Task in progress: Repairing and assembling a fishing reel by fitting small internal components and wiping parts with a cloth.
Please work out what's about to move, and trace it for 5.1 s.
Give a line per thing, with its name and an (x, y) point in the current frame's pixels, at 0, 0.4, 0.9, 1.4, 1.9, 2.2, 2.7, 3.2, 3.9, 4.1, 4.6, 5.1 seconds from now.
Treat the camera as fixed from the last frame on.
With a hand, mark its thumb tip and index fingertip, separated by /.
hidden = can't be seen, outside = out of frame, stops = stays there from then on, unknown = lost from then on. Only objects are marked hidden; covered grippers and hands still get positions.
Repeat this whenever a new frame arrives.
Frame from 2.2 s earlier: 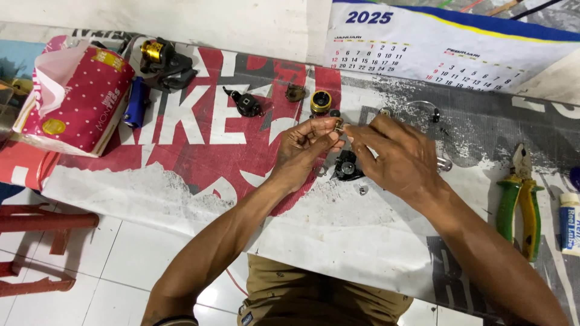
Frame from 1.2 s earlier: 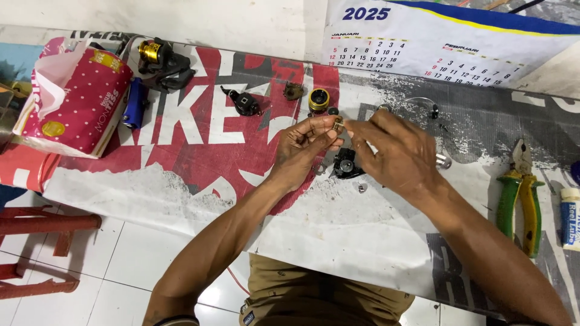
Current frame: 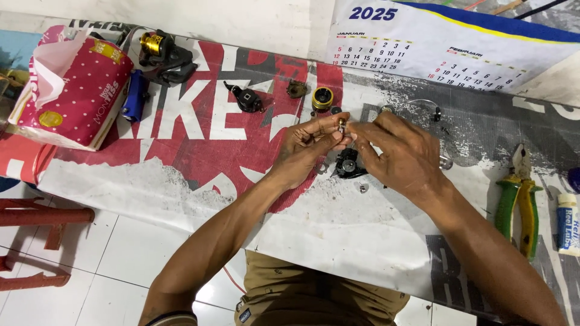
small brass pinion gear shaft: (342, 128) (344, 130) (344, 129) (343, 129) (343, 129) (343, 127) (342, 129) (343, 126) (376, 141) (429, 149) (488, 172) (460, 163)
screwdriver with clear and red handle: (444, 162) (448, 161) (452, 160) (449, 162) (452, 159) (450, 159) (452, 156) (470, 158) (496, 161) hidden hidden hidden
left hand: (343, 134)/(345, 114) (343, 135)/(347, 116) (345, 138)/(344, 116) (348, 140)/(343, 116) (348, 140)/(343, 117) (346, 140)/(342, 117) (346, 140)/(343, 119) (340, 134)/(343, 115) (377, 150)/(387, 133) (432, 160)/(438, 148) (494, 181)/(492, 173) (460, 162)/(458, 157)
right hand: (362, 133)/(356, 137) (364, 136)/(358, 135) (366, 137)/(359, 141) (362, 139)/(359, 143) (364, 137)/(356, 140) (364, 137)/(353, 140) (369, 132)/(355, 136) (369, 133)/(358, 121) (469, 141)/(460, 108) (561, 147)/(545, 119) (569, 169)/(567, 174) (481, 149)/(474, 145)

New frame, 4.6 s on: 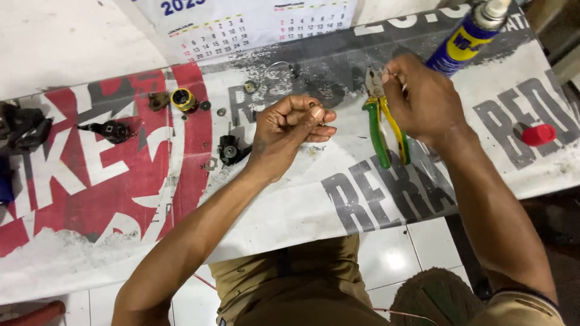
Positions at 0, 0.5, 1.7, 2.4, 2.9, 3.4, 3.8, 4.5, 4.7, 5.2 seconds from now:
small brass pinion gear shaft: (314, 107) (288, 109) (176, 100) (179, 93) (182, 95) (224, 98) (261, 85) (276, 83) (270, 88) (258, 80)
screwdriver with clear and red handle: hidden hidden hidden hidden hidden hidden (363, 118) (389, 107) (395, 105) (395, 105)
left hand: (318, 113)/(322, 106) (284, 109)/(288, 104) (170, 101)/(180, 84) (179, 100)/(179, 86) (184, 103)/(185, 89) (224, 105)/(226, 92) (259, 97)/(262, 86) (273, 95)/(280, 83) (262, 98)/(271, 83) (248, 88)/(256, 84)
right hand: (387, 74)/(391, 79) (299, 90)/(291, 89) (174, 79)/(163, 76) (183, 83)/(176, 85) (195, 88)/(187, 81) (245, 86)/(235, 73) (336, 58)/(335, 41) (361, 61)/(362, 43) (282, 92)/(271, 62) (261, 86)/(261, 70)

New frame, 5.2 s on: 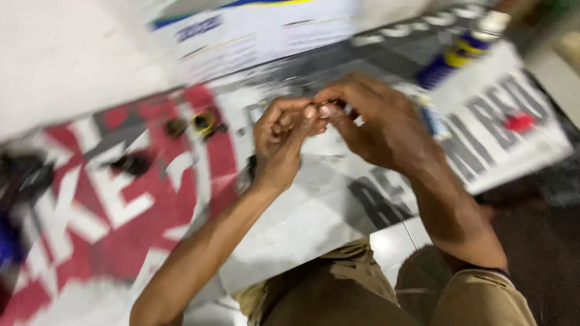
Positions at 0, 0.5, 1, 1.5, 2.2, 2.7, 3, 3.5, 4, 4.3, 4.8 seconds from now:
small brass pinion gear shaft: (322, 105) (349, 118) (244, 120) (242, 129) (246, 139) (248, 145) (248, 147) (267, 135) (253, 135) (238, 137) (264, 140)
small silver metal ring: (286, 176) (286, 176) (286, 176) (286, 176) (286, 176) (286, 176) (286, 176) (286, 176) (286, 176) (286, 160) (285, 134)
left hand: (314, 113)/(313, 107) (338, 128)/(343, 118) (239, 133)/(242, 125) (236, 140)/(237, 134) (241, 144)/(242, 133) (240, 143)/(247, 144) (239, 138)/(252, 152) (257, 138)/(269, 147) (247, 143)/(241, 136) (234, 142)/(230, 137) (260, 148)/(258, 134)
right hand: (328, 111)/(326, 96) (352, 126)/(352, 113) (247, 125)/(248, 112) (247, 136)/(244, 122) (256, 135)/(249, 127) (257, 143)/(251, 140) (255, 142)/(248, 140) (275, 132)/(268, 127) (282, 136)/(275, 125) (287, 186)/(286, 176) (287, 139)/(279, 130)

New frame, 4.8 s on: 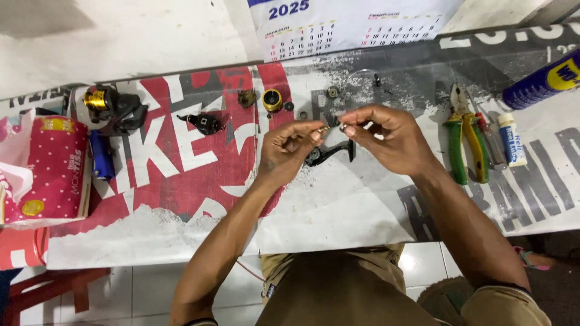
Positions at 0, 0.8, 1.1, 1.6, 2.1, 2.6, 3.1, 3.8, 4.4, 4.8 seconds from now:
small brass pinion gear shaft: (324, 129) (334, 115) (338, 113) (337, 115) (336, 131) (380, 125) (200, 134) (84, 182) hidden hidden
small silver metal ring: (343, 128) (337, 115) (342, 113) (344, 112) (340, 131) (381, 126) (205, 131) (94, 179) hidden hidden
white tissue sheet: (16, 163) (16, 163) (16, 163) (16, 163) (16, 163) (16, 163) (16, 163) (16, 163) (200, 147) (301, 128)
left hand: (319, 136)/(319, 123) (326, 121)/(331, 109) (328, 116)/(341, 107) (334, 122)/(338, 107) (335, 131)/(341, 119) (374, 128)/(378, 114) (205, 138)/(204, 125) (87, 188)/(89, 176) (271, 124)/(275, 119) (329, 116)/(331, 109)
right hand: (346, 133)/(341, 122) (346, 118)/(341, 104) (348, 118)/(344, 104) (346, 118)/(346, 101) (346, 130)/(339, 118) (395, 126)/(381, 121) (219, 139)/(197, 133) (33, 147)/(3, 155) (273, 155)/(278, 155) (347, 159)/(366, 153)

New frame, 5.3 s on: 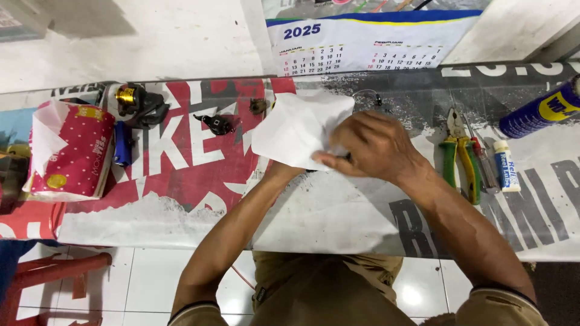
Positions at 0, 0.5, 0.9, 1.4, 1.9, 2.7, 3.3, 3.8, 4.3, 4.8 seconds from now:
white tissue sheet: (299, 129) (312, 111) (298, 100) (286, 100) (280, 107) (287, 101) (291, 93) (278, 107) (283, 118) (294, 100)
left hand: (328, 135)/(330, 126) (322, 137)/(323, 126) (308, 130)/(309, 121) (298, 115)/(317, 117) (285, 106)/(306, 102) (298, 116)/(303, 123) (293, 109)/(301, 121) (301, 122)/(307, 126) (304, 124)/(301, 130) (303, 120)/(294, 134)
right hand: (321, 156)/(334, 142) (345, 117)/(337, 104) (315, 108)/(310, 99) (302, 111)/(303, 109) (297, 104)/(293, 110) (306, 106)/(303, 106) (303, 100)/(305, 107) (306, 113)/(299, 99) (300, 107)/(293, 99) (317, 101)/(305, 102)

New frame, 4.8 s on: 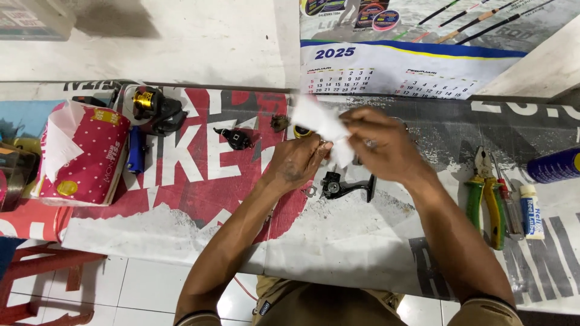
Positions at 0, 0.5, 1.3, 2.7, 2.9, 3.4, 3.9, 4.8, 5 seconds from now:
small brass pinion gear shaft: hidden hidden hidden (329, 146) (326, 143) (321, 136) (316, 128) (325, 144) (329, 145)
white tissue sheet: (324, 127) (319, 126) (321, 130) (338, 117) (324, 142) (323, 136) (332, 115) (331, 104) (328, 105)
left hand: (330, 147)/(318, 159) (323, 148)/(313, 158) (328, 143)/(326, 158) (320, 145)/(318, 169) (318, 145)/(313, 167) (318, 139)/(317, 163) (310, 131)/(315, 146) (321, 147)/(324, 149) (324, 151)/(326, 151)
right hand: (349, 132)/(337, 132) (336, 140)/(336, 140) (336, 140)/(333, 141) (354, 134)/(345, 128) (337, 153)/(330, 149) (337, 144)/(334, 145) (344, 123)/(340, 124) (340, 118)/(331, 120) (336, 121)/(333, 121)

